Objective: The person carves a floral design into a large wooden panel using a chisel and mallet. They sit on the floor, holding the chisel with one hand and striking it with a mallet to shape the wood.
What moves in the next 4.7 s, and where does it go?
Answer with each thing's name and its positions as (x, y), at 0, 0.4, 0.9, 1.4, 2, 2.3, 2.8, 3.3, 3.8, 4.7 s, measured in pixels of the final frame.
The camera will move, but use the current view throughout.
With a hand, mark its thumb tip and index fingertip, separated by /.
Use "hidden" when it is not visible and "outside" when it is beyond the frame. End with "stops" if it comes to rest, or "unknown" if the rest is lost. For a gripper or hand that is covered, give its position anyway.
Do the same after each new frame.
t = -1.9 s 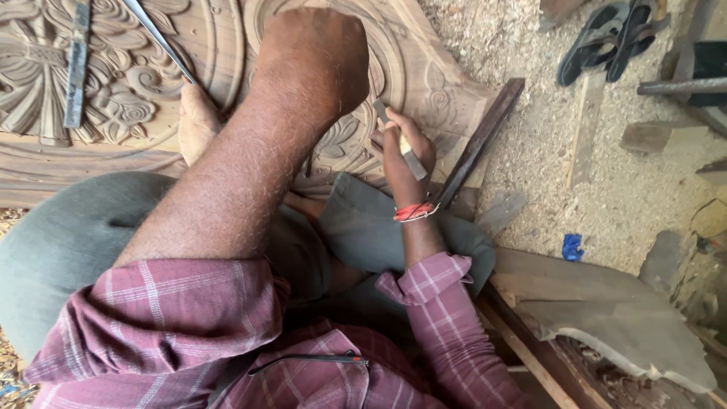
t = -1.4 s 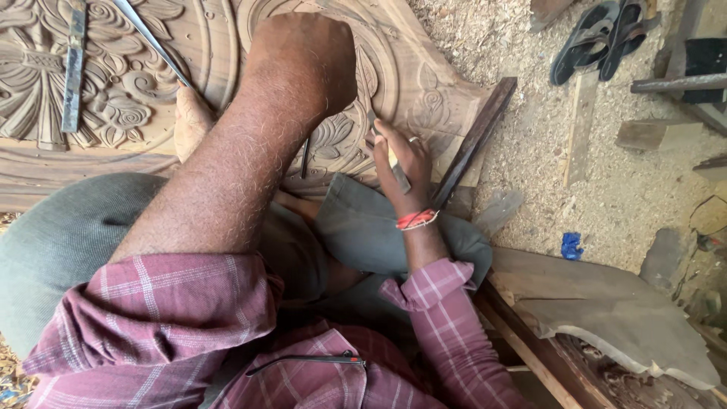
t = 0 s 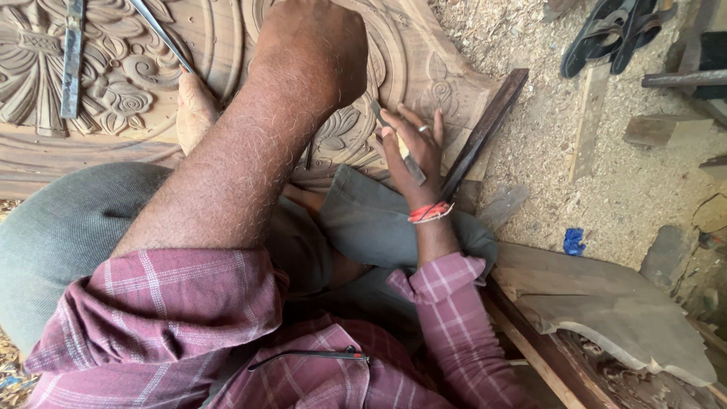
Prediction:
flat steel chisel with taped middle: (399, 143) (392, 168) (397, 139) (395, 159) (407, 146) (404, 143) (390, 176) (389, 129) (372, 142) (407, 106)
left hand: (340, 56)/(332, 58) (339, 57)/(329, 62) (342, 57)/(336, 59) (335, 63)/(326, 67) (341, 61)/(335, 61) (338, 64)/(330, 67) (333, 73)/(326, 73) (345, 73)/(335, 65) (332, 80)/(326, 74) (331, 81)/(328, 74)
right hand: (387, 131)/(383, 113) (378, 153)/(372, 142) (386, 129)/(380, 107) (382, 147)/(378, 132) (390, 130)/(390, 110) (391, 132)/(386, 115) (376, 160)/(374, 147) (366, 108)/(365, 91) (355, 121)/(355, 106) (376, 93)/(366, 88)

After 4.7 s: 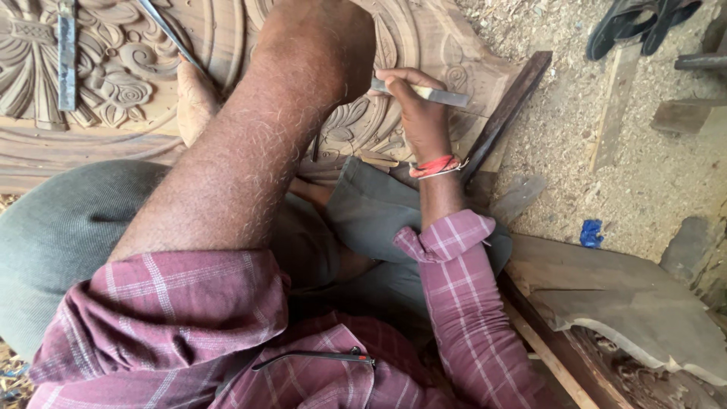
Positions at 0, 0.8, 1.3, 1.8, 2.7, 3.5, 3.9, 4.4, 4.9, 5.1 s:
flat steel chisel with taped middle: (421, 92) (417, 93) (428, 96) (411, 96) (399, 95) (429, 96) (421, 104) (431, 122) (450, 136) (440, 137)
left hand: (343, 66)/(339, 58) (339, 66)/(333, 59) (339, 57)/(335, 54) (350, 72)/(338, 55) (344, 64)/(335, 54) (343, 54)/(339, 51) (341, 52)/(330, 49) (313, 107)/(305, 103) (289, 113)/(281, 106) (304, 122)/(305, 119)
right hand: (389, 78)/(380, 73) (387, 83)/(378, 75) (406, 81)/(398, 74) (380, 81)/(381, 64) (376, 79)/(374, 69) (406, 79)/(404, 71) (401, 85)/(398, 77) (413, 105)/(408, 97) (429, 119)/(427, 111) (427, 122)/(424, 114)

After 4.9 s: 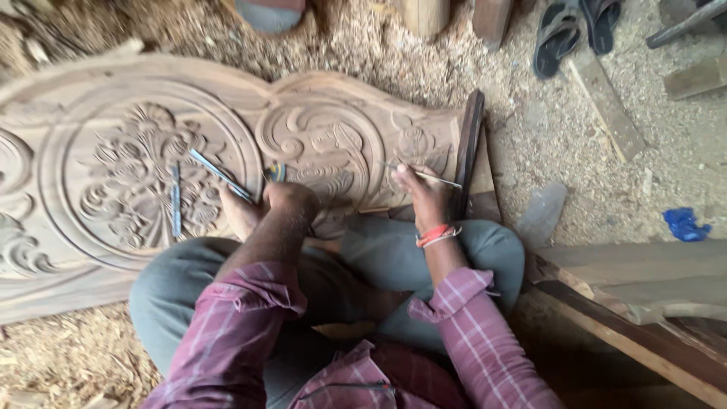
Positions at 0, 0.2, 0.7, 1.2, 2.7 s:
flat steel chisel with taped middle: (425, 175) (419, 179) (367, 148) (428, 153) (415, 175)
thin dark carving chisel: (304, 202) (304, 202) (304, 202) (304, 202) (337, 71)
left hand: (306, 202)/(302, 201) (314, 203)/(318, 203) (366, 192)/(347, 152) (351, 213)/(344, 208) (321, 94)/(326, 86)
right hand: (404, 169)/(403, 166) (405, 172)/(402, 168) (354, 148)/(354, 142) (412, 149)/(417, 146) (446, 150)/(451, 150)

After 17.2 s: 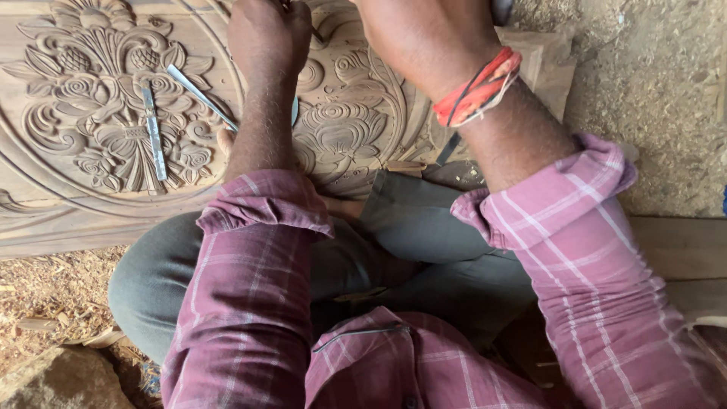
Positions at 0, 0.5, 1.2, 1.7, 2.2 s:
long dark wooden mallet stick: hidden hidden (374, 3) (503, 111) (485, 101)
thin dark carving chisel: (284, 5) (275, 6) (284, 44) (389, 99) (322, 82)
left hand: (289, 6)/(283, 13) (287, 16)/(278, 12) (302, 40)/(290, 50) (391, 100)/(380, 89) (334, 79)/(318, 74)

